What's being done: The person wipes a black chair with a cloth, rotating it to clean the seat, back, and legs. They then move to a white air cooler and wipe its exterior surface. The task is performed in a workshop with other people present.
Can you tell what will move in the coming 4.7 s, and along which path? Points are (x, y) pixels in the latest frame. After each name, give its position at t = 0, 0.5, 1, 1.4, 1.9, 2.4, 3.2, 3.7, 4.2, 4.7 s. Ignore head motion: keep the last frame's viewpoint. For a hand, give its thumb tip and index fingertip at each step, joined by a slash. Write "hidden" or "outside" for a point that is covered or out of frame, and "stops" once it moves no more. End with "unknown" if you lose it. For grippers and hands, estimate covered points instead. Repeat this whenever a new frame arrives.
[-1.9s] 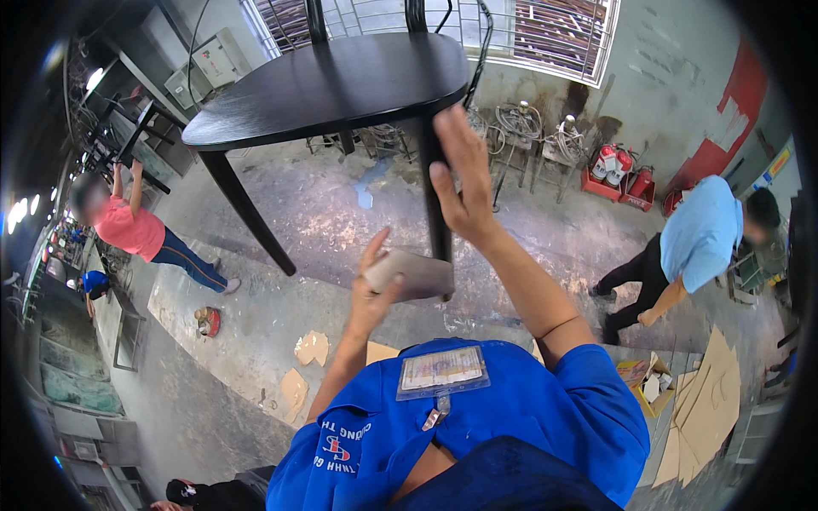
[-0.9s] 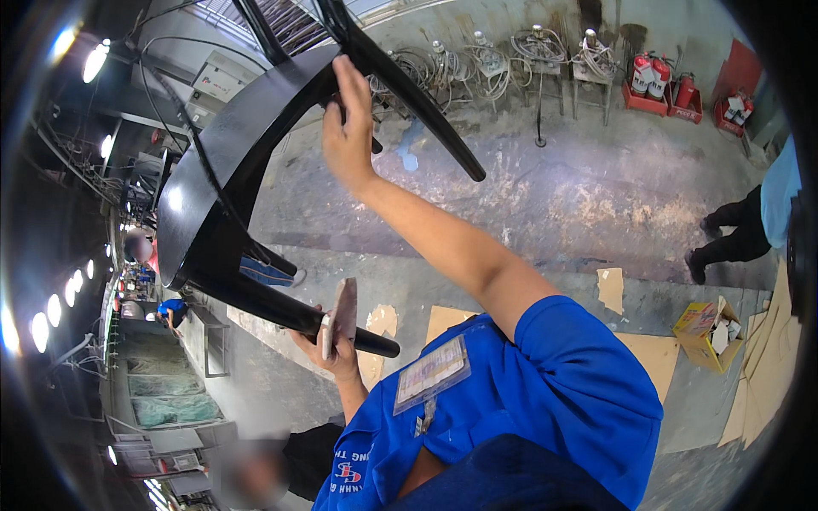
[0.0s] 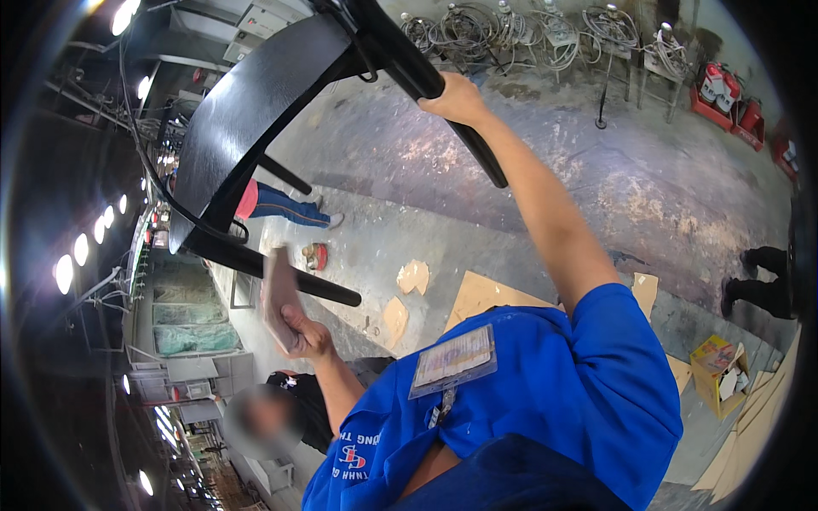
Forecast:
black wooden chair: (256, 115) (233, 160) (389, 54) (354, 16) (340, 33) (317, 59) (262, 140) (260, 117) (299, 59) (309, 60)
beige wiping cloth: (279, 300) (301, 99) (295, 105) (260, 142) (235, 164) (456, 247) (421, 307) (345, 304) (264, 234) (252, 148)
left hand: (281, 300)/(261, 279) (335, 133)/(342, 105) (318, 140)/(313, 116) (284, 130)/(243, 122) (260, 153)/(225, 157) (434, 243)/(449, 222) (379, 308)/(395, 296) (334, 303)/(348, 290) (278, 236)/(253, 239) (266, 115)/(227, 124)
right hand: (419, 104)/(427, 86) (478, 141)/(489, 115) (494, 154)/(506, 119) (494, 129)/(514, 113) (488, 106)/(499, 95) (390, 195)/(364, 150) (323, 105)/(298, 63) (443, 143)/(441, 134) (449, 141)/(449, 135) (451, 145)/(454, 139)

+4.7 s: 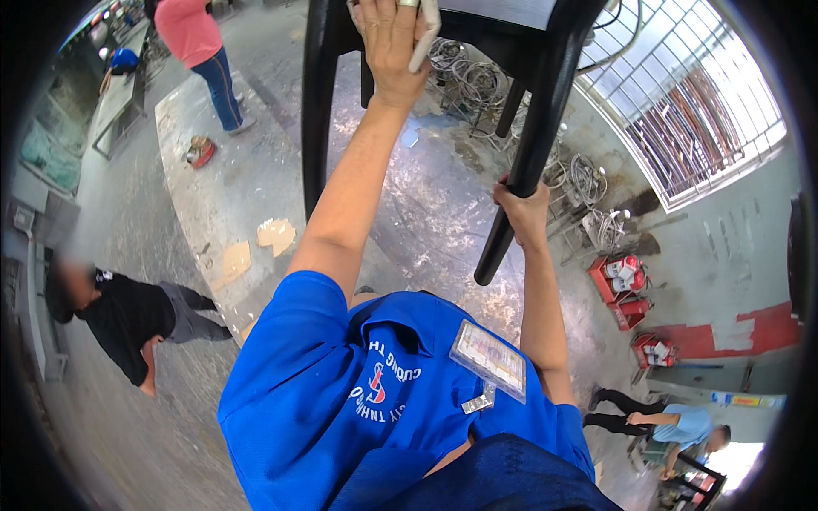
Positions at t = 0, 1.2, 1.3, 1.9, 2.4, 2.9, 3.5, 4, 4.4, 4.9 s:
black wooden chair: (486, 26) outside outside outside outside outside outside outside outside outside
beige wiping cloth: (415, 26) (326, 54) (330, 54) (318, 38) (305, 47) (261, 30) outside outside hidden hidden
left hand: (467, 28)/outside (320, 59)/(337, 57) (323, 59)/(338, 56) (309, 44)/(316, 40) (296, 49)/(305, 47) (265, 38)/(269, 33) unknown
right hand: (498, 187)/(501, 185) outside unknown

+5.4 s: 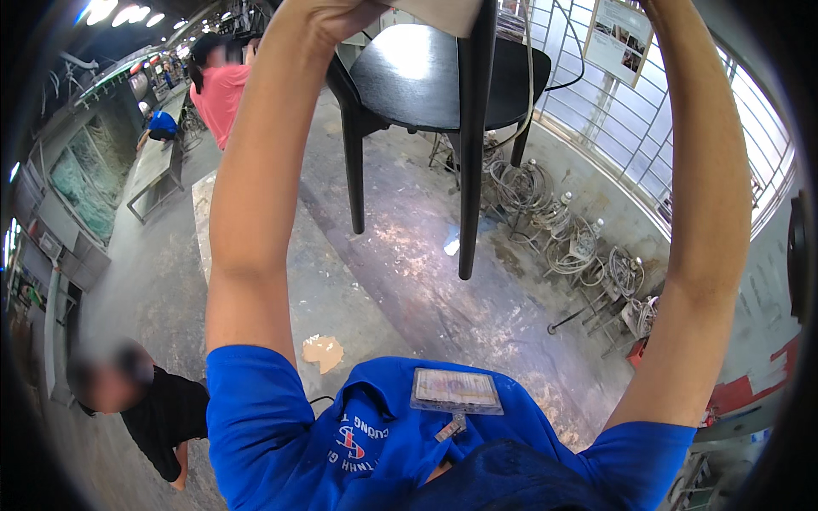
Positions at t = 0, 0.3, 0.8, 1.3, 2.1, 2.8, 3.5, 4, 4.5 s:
black wooden chair: (441, 79) (429, 80) (435, 84) (423, 71) (407, 60) (400, 60) (414, 53) (397, 55) (385, 55)
beige wiping cloth: (441, 15) (424, 19) hidden hidden hidden hidden (322, 28) (301, 45) (339, 73)
left hand: outside outside outside outside outside outside (307, 27)/(321, 16) (313, 39)/(313, 21) (344, 74)/(341, 69)

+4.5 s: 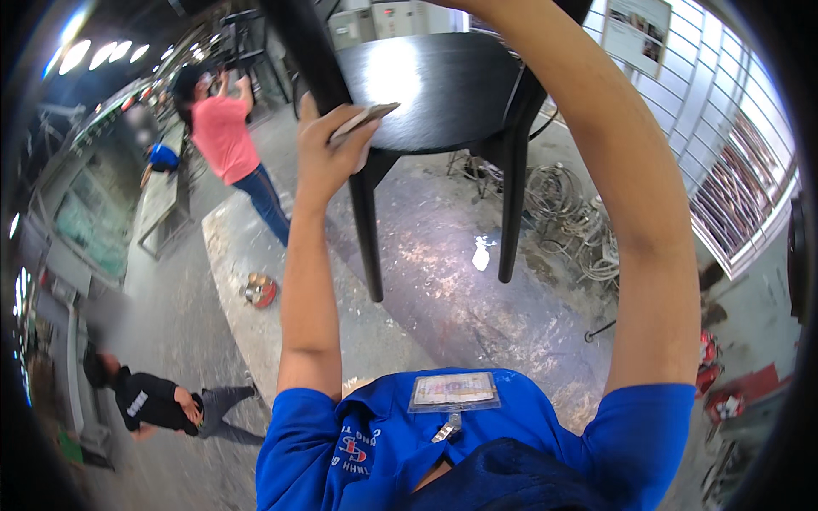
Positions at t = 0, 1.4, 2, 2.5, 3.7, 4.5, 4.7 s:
black wooden chair: (428, 92) (395, 94) (427, 101) (404, 88) (377, 121) (422, 94) (413, 94)
beige wiping cloth: (363, 125) (351, 252) (366, 259) (318, 218) (318, 242) (319, 238) (241, 186)
left hand: (371, 127)/(365, 118) (357, 247)/(363, 228) (373, 267)/(376, 256) (329, 219)/(329, 210) (310, 232)/(316, 226) (317, 246)/(307, 238) (242, 197)/(231, 194)
right hand: outside (396, 220)/(387, 201) (502, 111)/(525, 89) (494, 127)/(499, 110) (383, 261)/(394, 250) (329, 245)/(340, 239) (321, 241)/(336, 236)

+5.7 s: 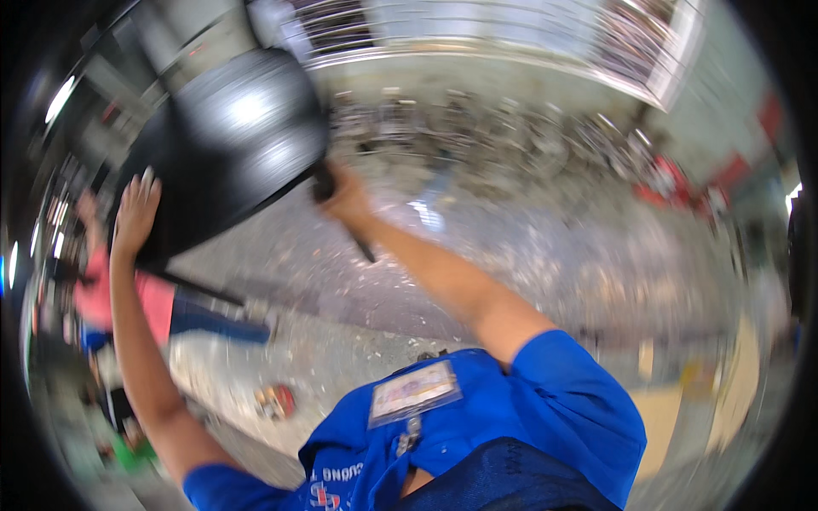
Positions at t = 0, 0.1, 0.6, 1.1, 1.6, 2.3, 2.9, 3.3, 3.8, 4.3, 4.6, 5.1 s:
black wooden chair: (224, 147) (234, 144) (290, 109) (289, 122) (241, 184) (239, 187) (229, 172) (203, 177) (201, 169) (220, 159) (234, 143) (309, 78)
beige wiping cloth: (148, 179) (222, 129) (224, 129) (225, 130) (227, 131) (286, 71) (175, 133) (267, 149) (266, 149) (221, 304) (342, 225) (347, 210)
left hand: (148, 202)/(154, 179) (222, 148)/(223, 124) (258, 116)/(268, 93) (251, 121)/(259, 100) (252, 135)/(244, 119) (287, 81)/(294, 78) (195, 137)/(196, 127) (290, 164)/(285, 128) (306, 155)/(295, 120) (248, 294)/(230, 277) (370, 228)/(347, 209) (376, 232)/(350, 204)
right hand: (313, 196)/(318, 160) (296, 213)/(299, 173) (337, 209)/(350, 187) (354, 215)/(361, 191) (321, 238)/(330, 209) (312, 246)/(319, 214) (317, 219)/(327, 187) (308, 211)/(321, 189) (305, 214)/(317, 195) (381, 260)/(389, 248) (417, 306)/(417, 287) (437, 313)/(436, 294)

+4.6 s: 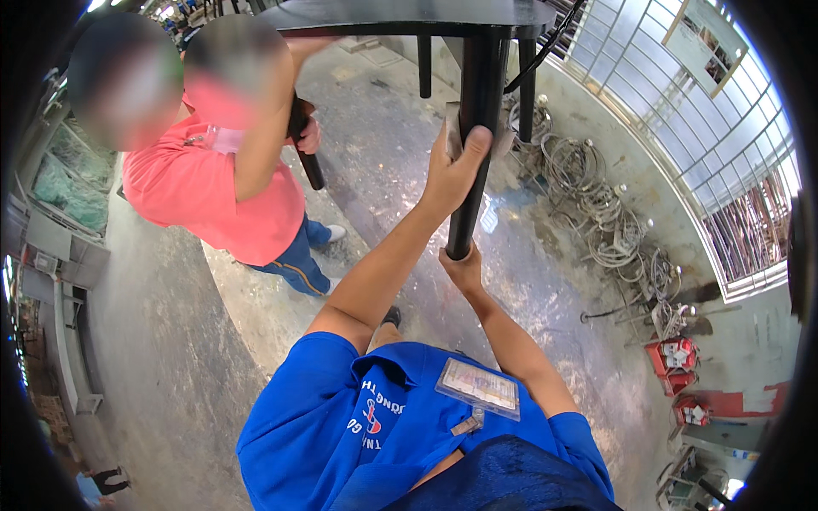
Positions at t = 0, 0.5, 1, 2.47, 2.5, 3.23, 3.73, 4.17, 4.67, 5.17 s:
black wooden chair: (415, 18) (508, 25) (377, 5) (356, 13) (335, 10) (342, 1) (329, 8) (318, 16) (263, 28) outside
beige wiping cloth: (460, 128) (473, 121) (394, 257) hidden hidden hidden hidden hidden (360, 27) hidden
left hand: (482, 144)/(471, 123) (485, 149)/(475, 121) (390, 254)/(392, 258) (348, 15)/(359, 6) (349, 5)/outside outside outside (287, 14)/outside (338, 17)/(349, 7) (357, 2)/outside
right hand: (442, 252)/(454, 239) (451, 272)/(460, 259) (440, 48)/(414, 38) outside outside (425, 18)/outside (403, 19)/outside (407, 9)/outside (405, 4)/outside (382, 6)/(417, 1)

